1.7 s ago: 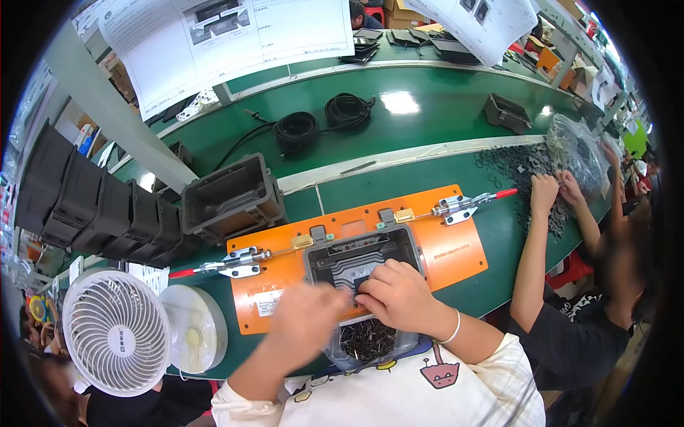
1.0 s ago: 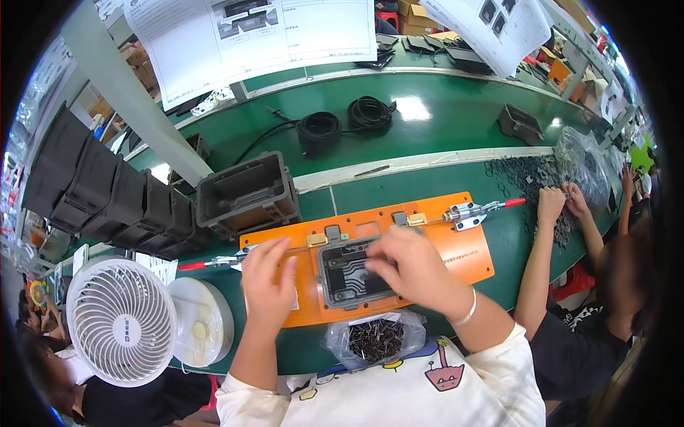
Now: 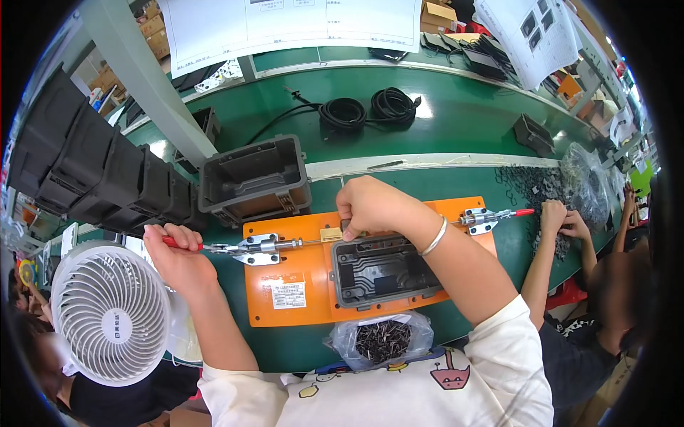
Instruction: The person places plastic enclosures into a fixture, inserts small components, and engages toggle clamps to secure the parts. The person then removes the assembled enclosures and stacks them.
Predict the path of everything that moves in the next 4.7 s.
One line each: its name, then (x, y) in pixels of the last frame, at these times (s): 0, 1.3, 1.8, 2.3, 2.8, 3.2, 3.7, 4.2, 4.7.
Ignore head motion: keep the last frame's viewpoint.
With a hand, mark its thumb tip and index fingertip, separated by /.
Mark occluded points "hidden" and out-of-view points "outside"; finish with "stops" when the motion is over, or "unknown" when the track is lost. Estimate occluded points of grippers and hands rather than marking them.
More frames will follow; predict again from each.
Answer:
dark gray plastic enclosure: (385, 270) (385, 270) (385, 270) (387, 267) (383, 269) (383, 263) (399, 278) (389, 291) (379, 285)
left hand: (146, 225)/(164, 236) (162, 225)/(175, 230) (184, 261)/(196, 254) (352, 290)/(327, 297) (342, 284)/(323, 299) (346, 278)/(323, 261) (341, 277)/(326, 269) (335, 291)/(334, 273) (331, 279)/(325, 270)
right hand: (347, 240)/(353, 221) (345, 228)/(358, 222) (344, 217)/(356, 218) (422, 263)/(449, 237) (445, 260)/(464, 251) (458, 257)/(479, 243) (457, 348)/(483, 350) (457, 368)/(463, 373) (445, 370)/(449, 369)

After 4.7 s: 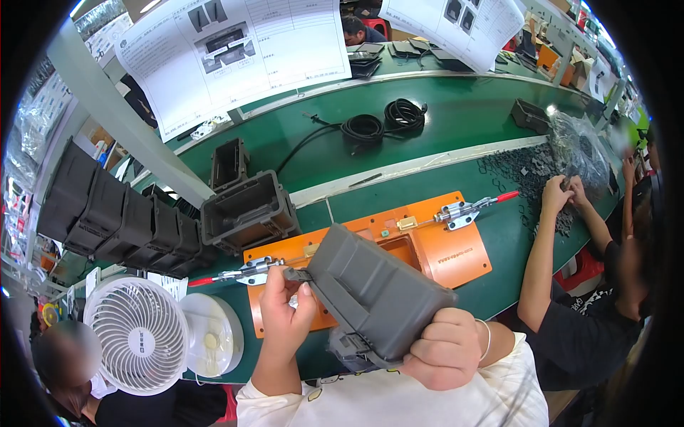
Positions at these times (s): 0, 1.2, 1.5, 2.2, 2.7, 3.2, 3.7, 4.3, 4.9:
dark gray plastic enclosure: (374, 292) (393, 114) stops
dark gray plastic enclosure: (230, 163) (230, 163) (230, 163) (230, 163) (255, 149) (335, 130) (418, 278) (409, 266) (406, 250)
small gray plastic latch clip: hidden hidden hidden hidden hidden hidden (527, 217) (527, 217) (498, 217)
left hand: (305, 286)/(300, 279) (362, 304)/(354, 298) (361, 304)/(352, 299) (294, 187)/(281, 167) (280, 179)/(271, 173) (325, 115)/(331, 99) (417, 264)/(437, 240) (392, 317)/(426, 280) (393, 297)/(426, 259)
right hand: (410, 358)/(409, 357) (382, 129)/(380, 132) (352, 281)/(358, 253) (358, 313)/(380, 302) (361, 313)/(382, 304) (363, 314)/(384, 304) (427, 226)/(415, 217) (438, 208)/(427, 213) (493, 221)/(505, 213)

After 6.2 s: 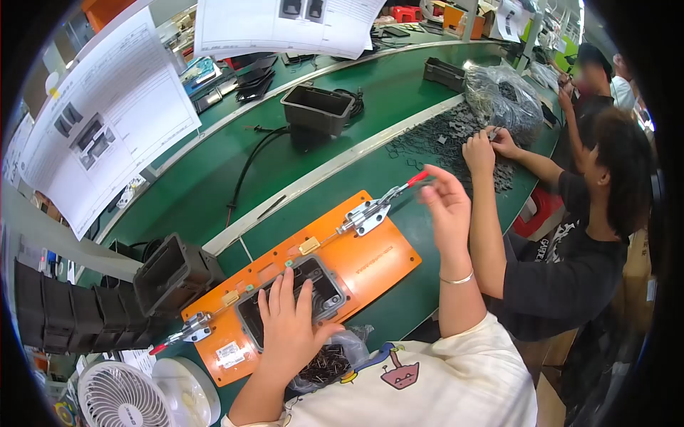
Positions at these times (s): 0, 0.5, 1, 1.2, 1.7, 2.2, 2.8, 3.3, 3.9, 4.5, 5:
dark gray plastic enclosure: (291, 304) (283, 302) (281, 301) (281, 302) (279, 298) (280, 292) (278, 286) stops
small gray plastic latch clip: (424, 192) (293, 252) stops
left hand: (340, 328)/(307, 285) (343, 326)/(309, 288) (341, 327)/(310, 289) (340, 328)/(310, 288) (324, 325)/(313, 290) (327, 329)/(315, 291) (332, 332)/(317, 289) (326, 326)/(315, 293) (326, 327)/(319, 291) unknown
right hand: (423, 187)/(425, 170) (293, 250)/(293, 240) (295, 254)/(291, 236) (289, 257)/(293, 244) (308, 351)/(289, 289) (311, 354)/(288, 290) (312, 351)/(289, 289) stops

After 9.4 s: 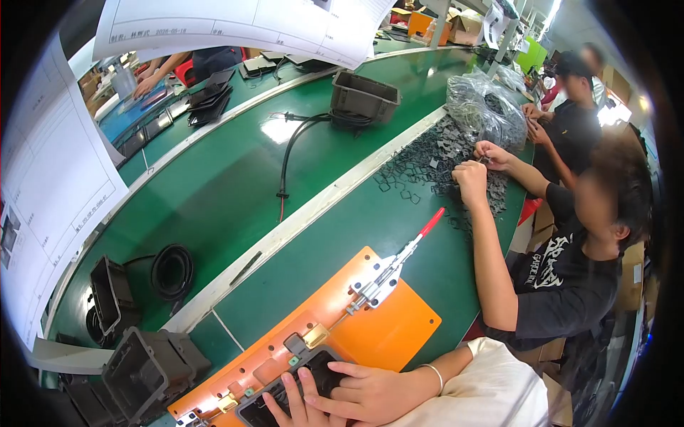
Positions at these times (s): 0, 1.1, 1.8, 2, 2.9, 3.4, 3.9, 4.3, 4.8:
left hand: (348, 412)/(331, 384) (354, 415)/(332, 385) outside unknown
right hand: outside/(309, 397) outside/(310, 396) outside/(357, 392) unknown

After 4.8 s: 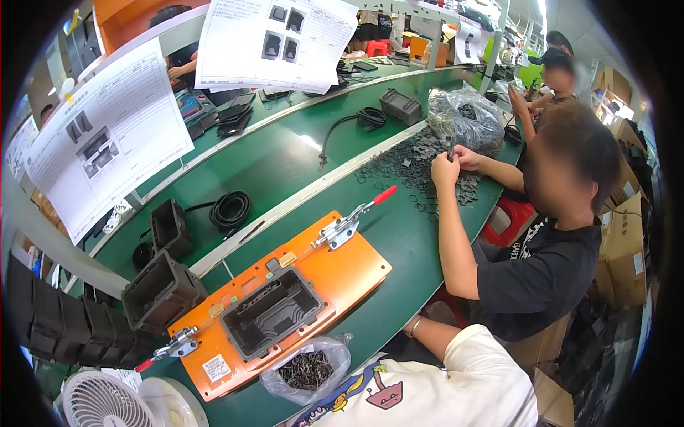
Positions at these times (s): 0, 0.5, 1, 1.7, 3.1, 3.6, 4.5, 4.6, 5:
dark gray plastic enclosure: (171, 228) (171, 228) (171, 228) (171, 228) (186, 202) (201, 192) (134, 277) stops
left hand: (270, 418)/(268, 414) (275, 416)/(271, 410) (286, 411)/(282, 405) (179, 310)/(159, 284) (211, 216)/(195, 205) (192, 202)/(176, 198) (133, 320)/(118, 313) (133, 319)/(119, 311) (126, 325)/(105, 315)
right hand: (395, 267)/(392, 270) (362, 328)/(358, 325) (373, 349)/(369, 341) (368, 332)/(380, 331) (372, 322)/(383, 326) (373, 321)/(384, 325) unknown

